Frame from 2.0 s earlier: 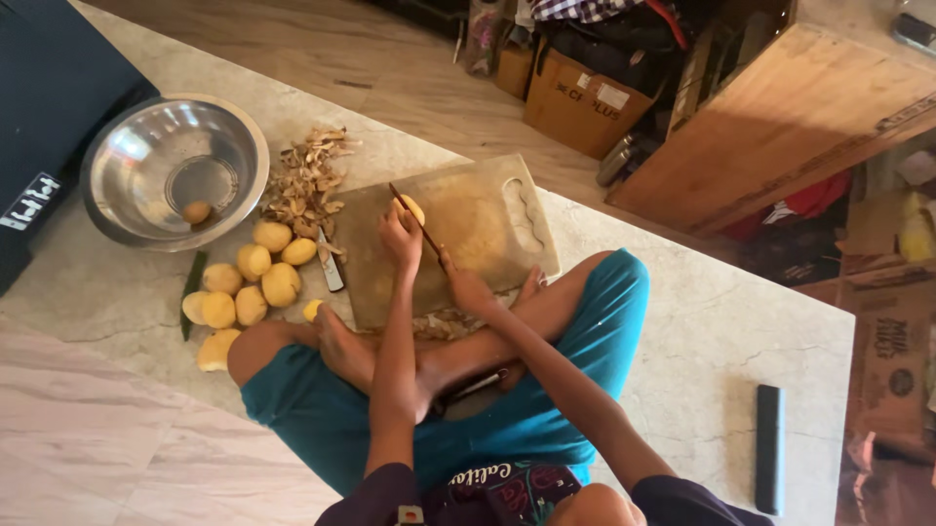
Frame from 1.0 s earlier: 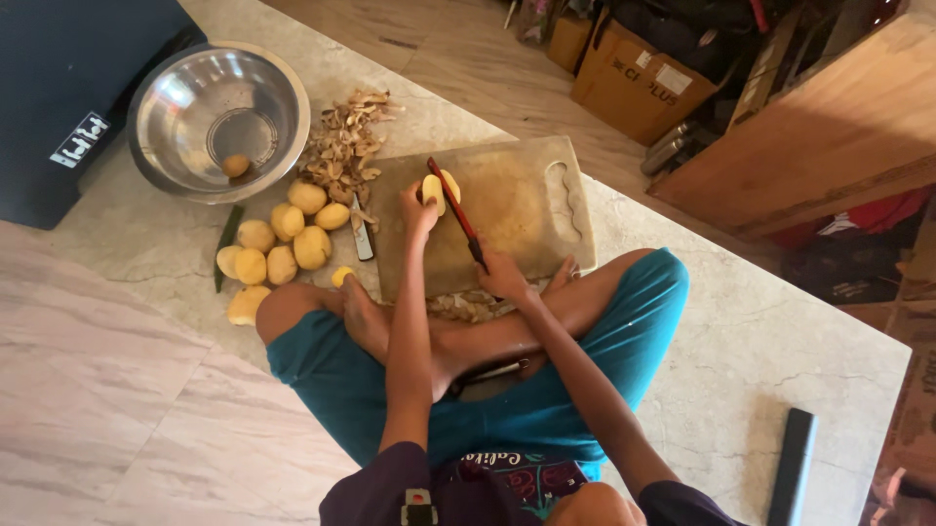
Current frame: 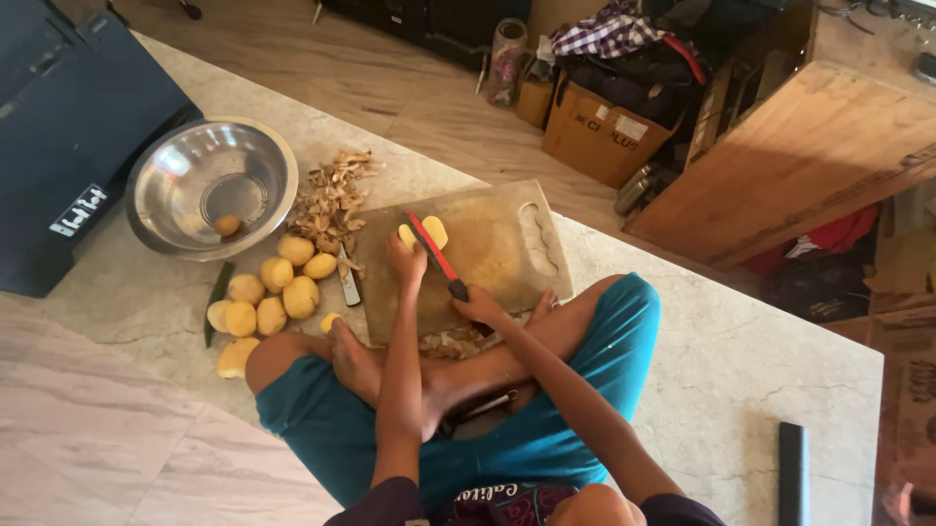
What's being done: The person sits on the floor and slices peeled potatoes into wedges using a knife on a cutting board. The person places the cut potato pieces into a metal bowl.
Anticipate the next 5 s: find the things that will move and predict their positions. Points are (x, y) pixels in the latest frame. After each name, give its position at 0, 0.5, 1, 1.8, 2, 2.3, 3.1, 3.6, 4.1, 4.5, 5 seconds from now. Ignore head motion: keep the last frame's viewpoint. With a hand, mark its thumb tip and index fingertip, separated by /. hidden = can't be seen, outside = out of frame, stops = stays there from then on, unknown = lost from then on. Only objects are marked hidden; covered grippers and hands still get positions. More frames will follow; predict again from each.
knife with red blade and black handle: (442, 263) (447, 238) (459, 226) (476, 260) (478, 259) (479, 261) (470, 271) (463, 250) (449, 253) (444, 277) (434, 253)
peeled potato: (407, 235) (403, 211) (415, 210) (430, 231) (436, 231) (439, 231) (443, 245) (438, 229) (427, 225) (423, 245) (419, 245)
left hand: (420, 229)/(402, 219) (417, 212)/(398, 202) (428, 208)/(410, 198) (438, 234)/(424, 215) (446, 232)/(436, 213) (446, 234)/(438, 212) (453, 242)/(443, 226) (445, 230)/(439, 215) (455, 218)/(426, 212) (446, 239)/(420, 235) (430, 251)/(418, 228)
right hand: (437, 295)/(451, 299) (446, 265)/(456, 271) (475, 251)/(474, 241) (499, 301)/(491, 267) (504, 301)/(495, 268) (501, 303)/(493, 268) (489, 316)/(483, 276) (471, 292)/(462, 239) (465, 300)/(457, 251) (465, 326)/(454, 285) (445, 300)/(438, 257)

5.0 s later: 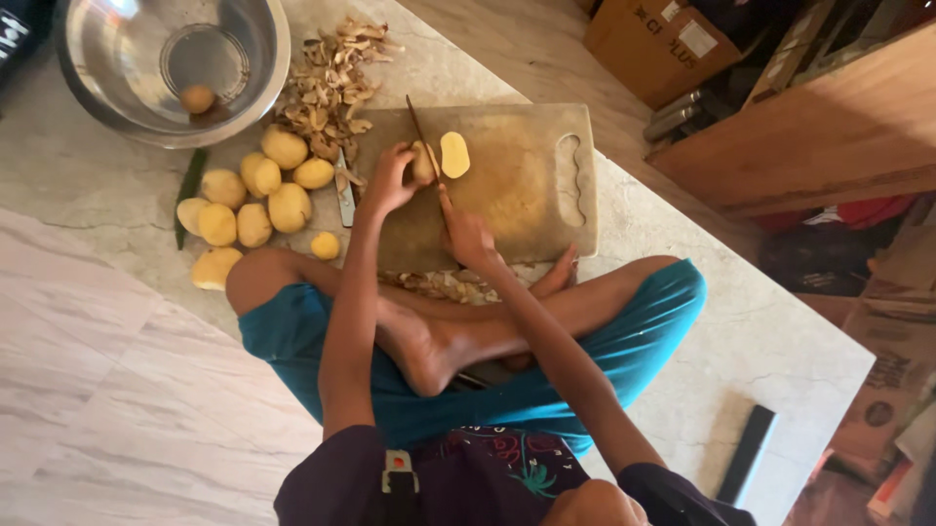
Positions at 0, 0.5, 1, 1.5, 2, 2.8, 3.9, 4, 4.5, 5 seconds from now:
knife with red blade and black handle: (437, 172) (444, 198) (452, 205) (456, 213) (453, 214) (453, 214) (432, 209) stops
left hand: (434, 171)/(422, 141) (422, 164)/(416, 127) (438, 156)/(431, 107) (434, 164)/(422, 120) (430, 168)/(420, 125) (432, 174)/(424, 143) (414, 174)/(410, 155) (413, 178)/(412, 160) (413, 170)/(414, 133) (420, 167)/(411, 132)
right hand: (443, 228)/(442, 178) (451, 257)/(453, 205) (430, 168)/(431, 123) (430, 175)/(424, 128) (433, 182)/(429, 139) (438, 184)/(431, 150) (405, 169)/(395, 136) (408, 178)/(395, 142) (421, 182)/(404, 130) (416, 176)/(408, 140)

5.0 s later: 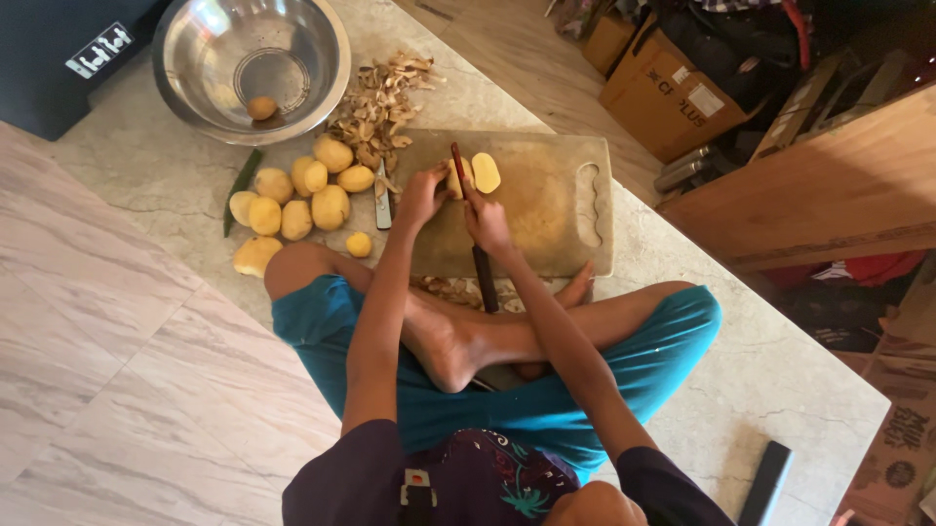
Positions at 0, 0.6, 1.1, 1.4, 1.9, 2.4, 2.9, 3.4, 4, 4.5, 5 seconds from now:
knife with red blade and black handle: (475, 228) (466, 221) (469, 236) (472, 227) (465, 226) (466, 225) (462, 224) (457, 228) (459, 241) (465, 231) (465, 229)
left hand: (464, 187)/(460, 155) (457, 188)/(455, 170) (451, 187)/(457, 164) (456, 185)/(457, 157) (451, 185)/(454, 159) (452, 179)/(452, 152) (453, 181)/(451, 156) (444, 185)/(450, 155) (443, 184)/(447, 157) (456, 176)/(442, 166) (449, 172)/(443, 165)
right hand: (462, 194)/(459, 160) (446, 186)/(443, 149) (459, 208)/(451, 159) (463, 198)/(460, 160) (451, 201)/(449, 158) (451, 198)/(449, 151) (449, 201)/(445, 148) (441, 191)/(433, 149) (450, 204)/(442, 156) (451, 197)/(453, 159) (453, 199)/(452, 162)

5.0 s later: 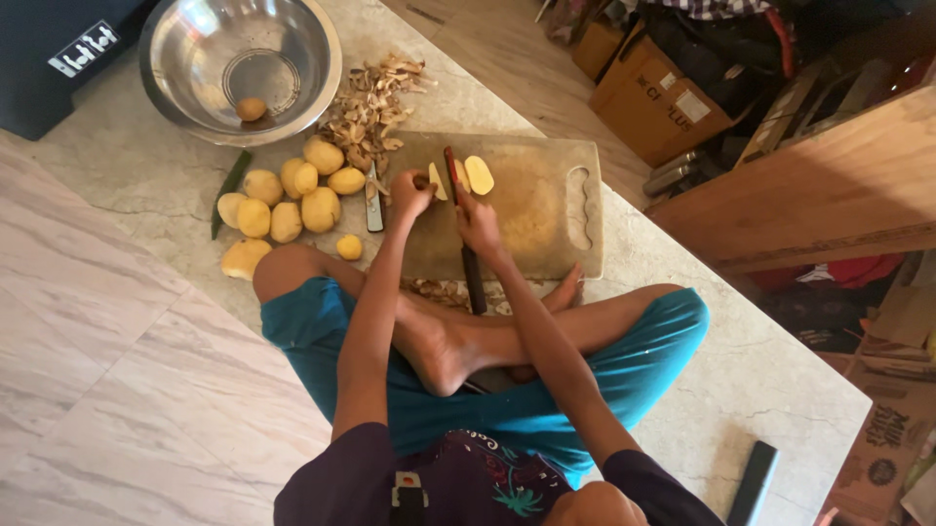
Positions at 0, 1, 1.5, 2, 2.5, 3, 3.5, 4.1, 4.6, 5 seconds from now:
left hand: (448, 173)/(442, 166) (445, 178)/(439, 161) (442, 178)/(439, 153) (444, 179)/(441, 165) (444, 188)/(444, 168) (442, 187)/(440, 173) (449, 184)/(449, 161) (452, 185)/(449, 172) (465, 154)/(435, 174) (460, 154)/(438, 174)
right hand: (452, 200)/(451, 163) (447, 203)/(443, 165) (448, 204)/(444, 168) (443, 200)/(441, 167) (445, 197)/(447, 165) (441, 197)/(443, 166) (439, 188)/(442, 155) (440, 191)/(438, 161) (442, 206)/(436, 153) (435, 208)/(434, 154)

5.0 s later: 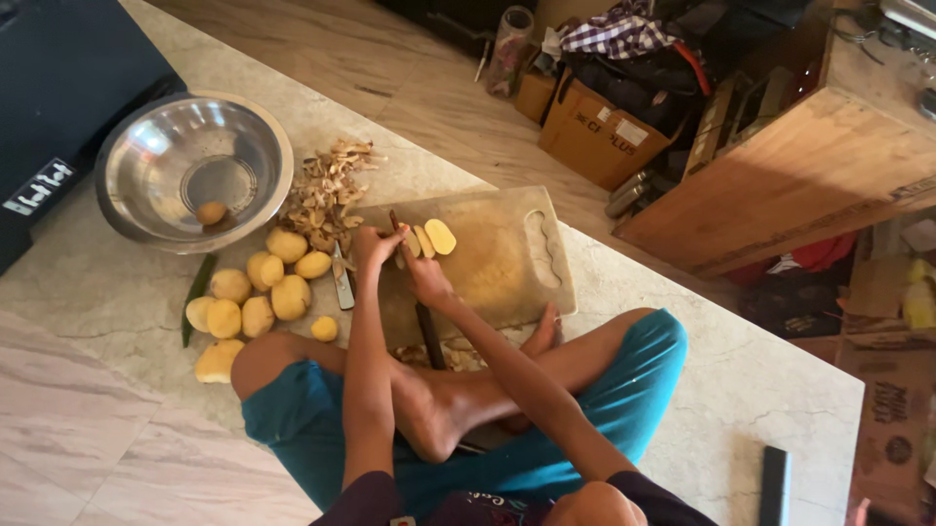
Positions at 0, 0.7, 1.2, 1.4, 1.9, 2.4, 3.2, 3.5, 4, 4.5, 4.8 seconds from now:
knife with red blade and black handle: (417, 289) (416, 292) (413, 291) (411, 284) (409, 279) (409, 282) (409, 282) (410, 281) (414, 286) (412, 282) (442, 250)
left hand: (418, 218)/(400, 240) (411, 217)/(386, 233) (404, 243)/(403, 218) (405, 243)/(404, 219) (404, 247)/(399, 217) (405, 258)/(397, 236) (378, 235)/(381, 221) (377, 235)/(377, 219) (378, 240)/(378, 228) (383, 246)/(377, 239) (389, 248)/(383, 231)
right hand: (402, 273)/(392, 223) (405, 268)/(391, 227) (392, 266)/(382, 210) (390, 269)/(384, 210) (389, 269)/(381, 212) (390, 268)/(380, 210) (390, 265)/(380, 211) (390, 264)/(381, 212) (391, 267)/(378, 215) (387, 265)/(379, 246) (430, 241)/(426, 226)

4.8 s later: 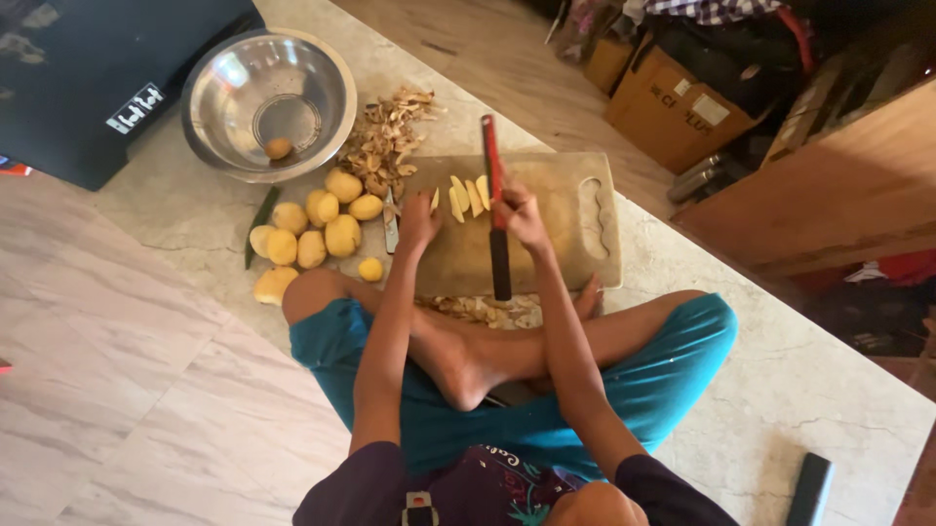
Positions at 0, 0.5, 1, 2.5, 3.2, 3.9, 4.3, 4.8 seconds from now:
knife with red blade and black handle: (496, 209) (509, 205) (508, 206) (479, 238) (470, 231) (510, 229) stops
peeled potato: (434, 199) (447, 198) (451, 197) (447, 202) (445, 205) (442, 201) (419, 210) (419, 210)
left hand: (443, 202)/(440, 184) (456, 213)/(444, 191) (475, 218)/(470, 173) (468, 208)/(462, 175) (468, 212)/(463, 176) (464, 201)/(458, 174) (474, 213)/(475, 179) (484, 223)/(473, 176)
right hand: (485, 198)/(482, 183) (502, 197)/(517, 151) (500, 193)/(509, 158) (470, 225)/(460, 181) (457, 209)/(449, 165) (502, 210)/(513, 183) (504, 215)/(518, 172) (498, 215)/(508, 171)

